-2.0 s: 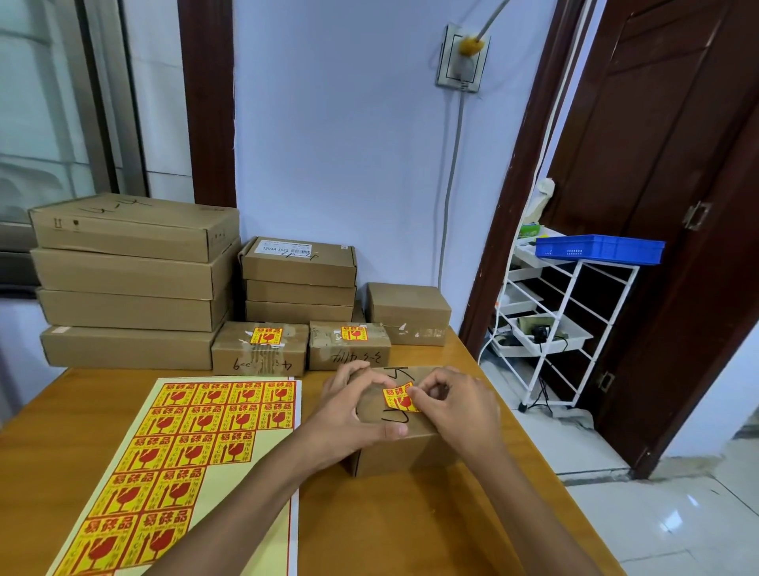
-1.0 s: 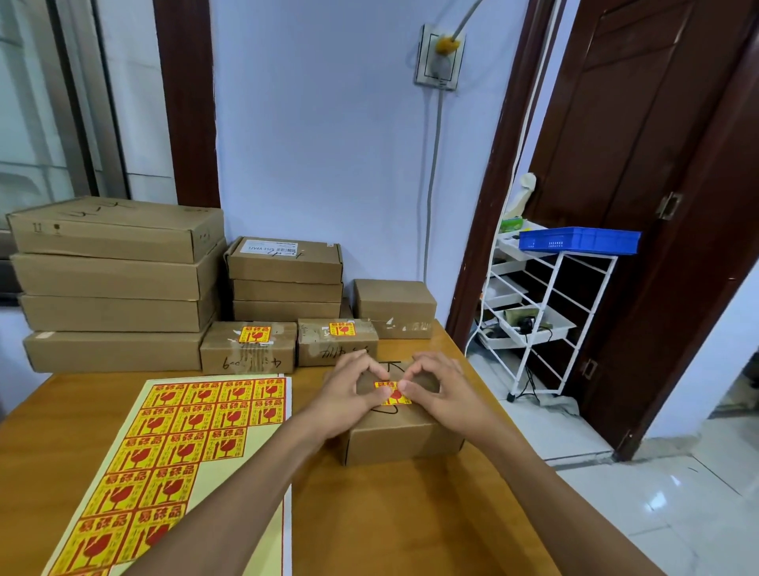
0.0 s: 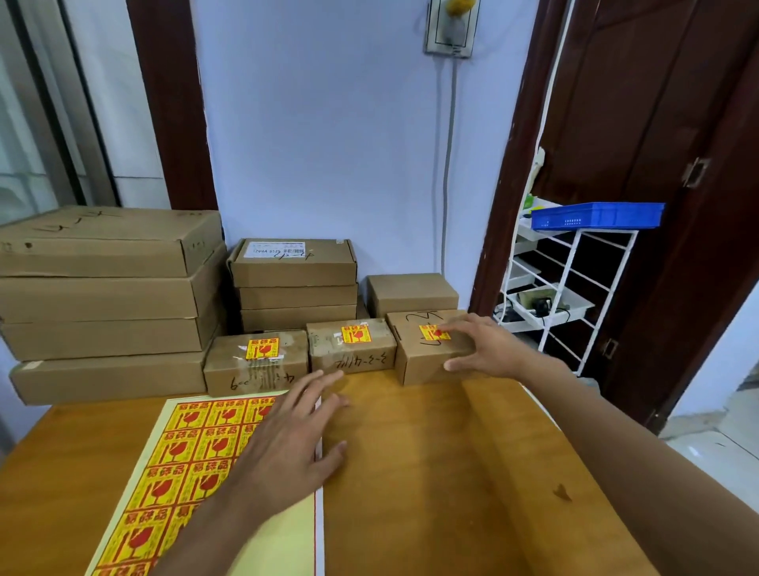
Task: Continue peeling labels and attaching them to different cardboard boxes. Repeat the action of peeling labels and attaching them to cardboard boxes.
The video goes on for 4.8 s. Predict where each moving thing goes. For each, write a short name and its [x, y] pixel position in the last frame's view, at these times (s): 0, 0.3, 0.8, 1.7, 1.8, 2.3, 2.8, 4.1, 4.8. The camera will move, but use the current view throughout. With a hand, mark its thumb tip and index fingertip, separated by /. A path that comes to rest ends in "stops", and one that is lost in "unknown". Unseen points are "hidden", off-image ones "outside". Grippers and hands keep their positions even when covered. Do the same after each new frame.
plain cardboard box with white scuffs: [412, 295] [412, 295] [411, 293] [436, 245] [430, 261] [415, 411] [432, 411] stops
left hand: [351, 443]/[353, 401] [349, 439]/[353, 397] [338, 434]/[335, 414] [324, 411]/[327, 403] [320, 396]/[326, 390] [204, 489]/[220, 458] [182, 528]/[199, 495] outside/[204, 514] outside/[198, 512]
right hand: [444, 366]/[438, 325] [426, 315]/[444, 285] [362, 297]/[397, 275] [399, 260]/[424, 225] [395, 279]/[422, 237] [352, 445]/[414, 377] outside/[176, 511] [190, 547]/[206, 548] outside/[186, 572]

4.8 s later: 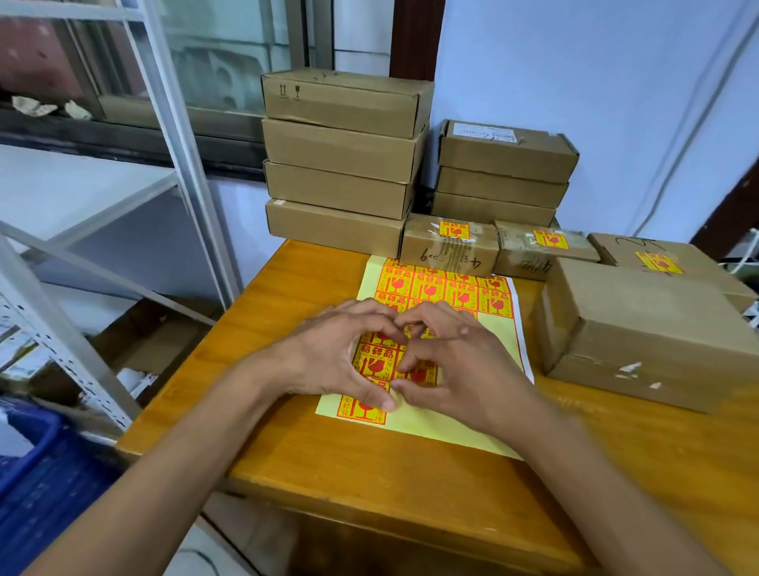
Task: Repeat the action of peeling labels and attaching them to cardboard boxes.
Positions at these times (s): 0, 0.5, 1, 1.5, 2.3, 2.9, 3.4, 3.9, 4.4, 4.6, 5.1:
plain cardboard box with white scuffs: [646, 333] [646, 333] [646, 333] [646, 333] [646, 333] [646, 333] [664, 343] stops
yellow and red fragile sticker: [419, 373] [418, 367] [418, 375] [421, 374] [568, 256] outside outside outside outside outside outside
left hand: [398, 408]/[409, 340] [397, 410]/[408, 340] [399, 409]/[409, 338] [401, 409]/[410, 333] [483, 273]/[487, 300] [672, 256]/[638, 245] [729, 372]/[679, 243] [708, 338]/[693, 259] [696, 350]/[694, 266] [697, 354]/[698, 275] [685, 336]/[705, 279]
right hand: [388, 384]/[398, 379] [390, 367]/[404, 366] [386, 384]/[399, 381] [392, 378]/[404, 377] [489, 287]/[503, 297] [728, 246]/[746, 281] [691, 280]/[719, 308] [692, 309]/[727, 342] [690, 311]/[734, 346] [699, 316]/[733, 345] [708, 317]/[738, 348]

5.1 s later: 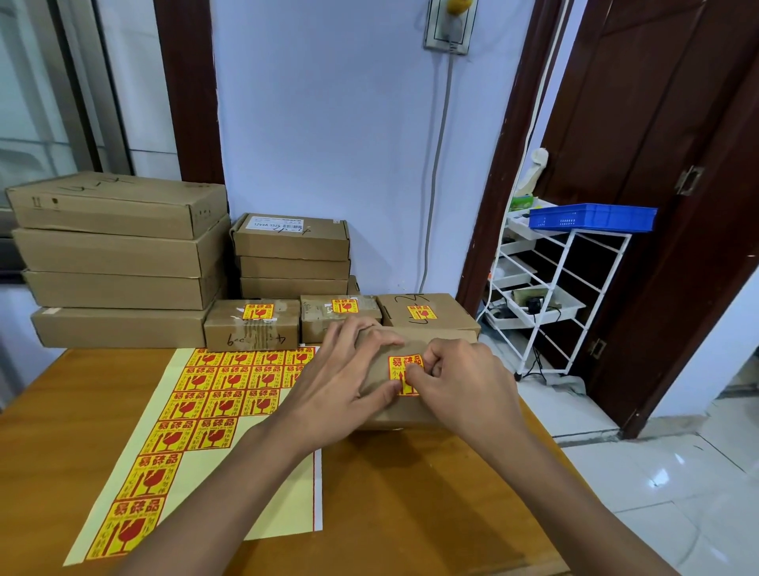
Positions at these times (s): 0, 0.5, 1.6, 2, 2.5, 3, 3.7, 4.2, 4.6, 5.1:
plain cardboard box with white scuffs: [408, 379] [409, 379] [411, 378] [411, 373] [402, 374] [425, 271] [397, 276] stops
flat cardboard box marked 4-4: [291, 235] [291, 235] [291, 235] [291, 235] [291, 235] [291, 235] [291, 235] [291, 235] [287, 233] [324, 358]
yellow and red fragile sticker: [406, 374] [406, 374] [410, 378] [409, 370] [397, 348] [426, 249] [395, 267] stops
left hand: [398, 379]/[401, 334] [398, 380]/[400, 336] [401, 361]/[394, 331] [413, 381]/[391, 327] [386, 331]/[379, 326] [404, 290]/[382, 230] [343, 328]/[341, 304] [287, 329]/[286, 297] [252, 324]/[258, 289] [141, 460]/[167, 421]
right hand: [413, 360]/[433, 378] [414, 363]/[434, 383] [421, 348]/[443, 321] [414, 377]/[443, 314] [430, 339]/[432, 329] [436, 306]/[470, 246] [410, 290]/[421, 265] [387, 278]/[394, 262] [297, 253]/[294, 221] [342, 400]/[332, 339]

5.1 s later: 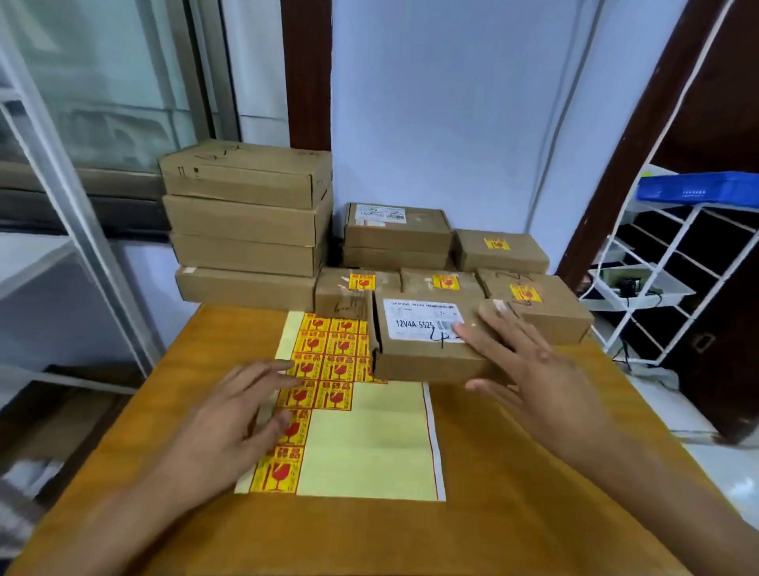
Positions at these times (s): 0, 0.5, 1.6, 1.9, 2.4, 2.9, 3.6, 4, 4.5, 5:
flat cardboard box marked 4-4: [441, 335] [459, 384] stops
yellow and red fragile sticker: [277, 470] [277, 470] [277, 470] [277, 470] [277, 470] [276, 453] [278, 437] [277, 438] stops
left hand: [291, 414]/[304, 380] [286, 478]/[295, 419] [282, 482]/[285, 419] [283, 486]/[285, 415] [281, 484]/[284, 416] [278, 459]/[276, 420] [271, 418]/[274, 417] [272, 421]/[273, 414] [273, 431]/[274, 417] [272, 429]/[276, 413]
right hand: [470, 382]/[457, 319] [324, 474]/[319, 432] [268, 452]/[263, 442] [268, 451]/[265, 440] [263, 453]/[259, 442] [269, 444]/[275, 424] [272, 420]/[284, 420] [268, 425]/[269, 417] [267, 431]/[269, 422] [266, 431]/[266, 422]

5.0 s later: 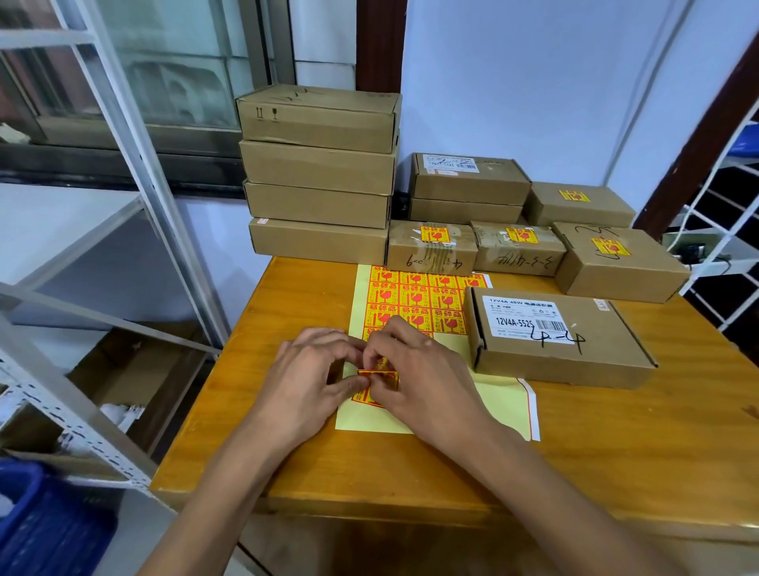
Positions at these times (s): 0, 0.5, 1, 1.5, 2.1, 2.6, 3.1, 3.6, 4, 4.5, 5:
yellow and red fragile sticker: [375, 387] [367, 389] [368, 395] [374, 397] [555, 349] [645, 324] [581, 305] [588, 325] stops
left hand: [368, 374]/[370, 359] [366, 375]/[371, 353] [368, 382]/[375, 354] [340, 363]/[374, 358] [379, 383]/[375, 366] [395, 353]/[397, 342] [600, 341]/[562, 282] [592, 346]/[558, 288] [589, 347]/[558, 290] [590, 344]/[557, 290] [592, 345]/[567, 291]
right hand: [365, 375]/[365, 366] [369, 379]/[367, 371] [369, 387]/[372, 380] [367, 386]/[369, 382] [574, 334]/[569, 330] [653, 314]/[652, 289] [578, 291]/[579, 278] [585, 310]/[586, 302] [582, 316]/[583, 304] [583, 317]/[573, 304] [580, 317]/[571, 301]

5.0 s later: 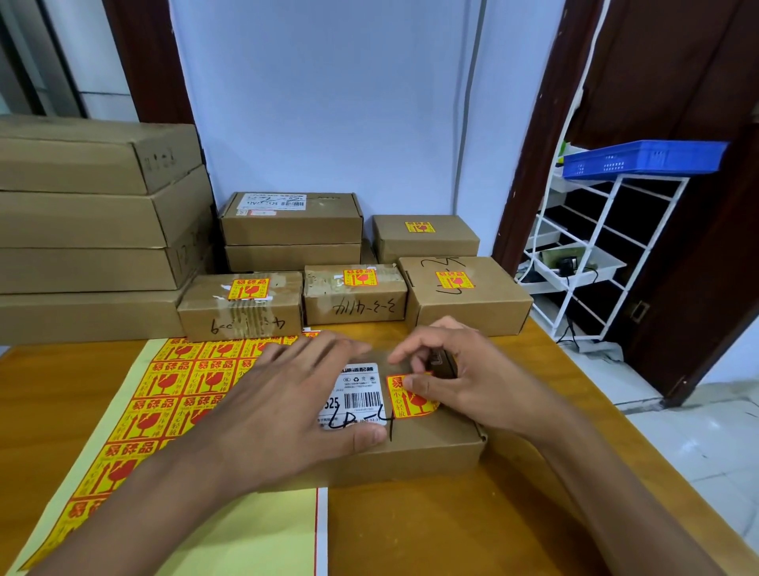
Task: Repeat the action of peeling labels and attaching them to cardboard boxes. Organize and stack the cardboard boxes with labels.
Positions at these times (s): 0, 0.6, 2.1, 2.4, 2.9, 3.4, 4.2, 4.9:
flat cardboard box marked 4-4: [372, 419] [378, 418] [435, 390] [441, 353] [422, 376] stops
flat cardboard box marked 2-2: [292, 217] [292, 217] [292, 217] [292, 217] [288, 217] [373, 302] [508, 459] [508, 459]
yellow and red fragile sticker: [412, 395] [413, 395] [489, 376] [485, 344] hidden hidden [490, 352] [490, 352]
left hand: [390, 433]/[377, 350] [387, 428]/[414, 406] [225, 408]/[236, 395] [229, 408]/[237, 393] [231, 399]/[241, 384] [222, 412]/[231, 392] outside/[38, 526] outside/[35, 505]
right hand: [401, 381]/[389, 360] [407, 398]/[392, 348] [487, 451]/[440, 336] [488, 411]/[448, 316] [278, 240]/[282, 196] [356, 378]/[347, 243] outside/[42, 552] outside

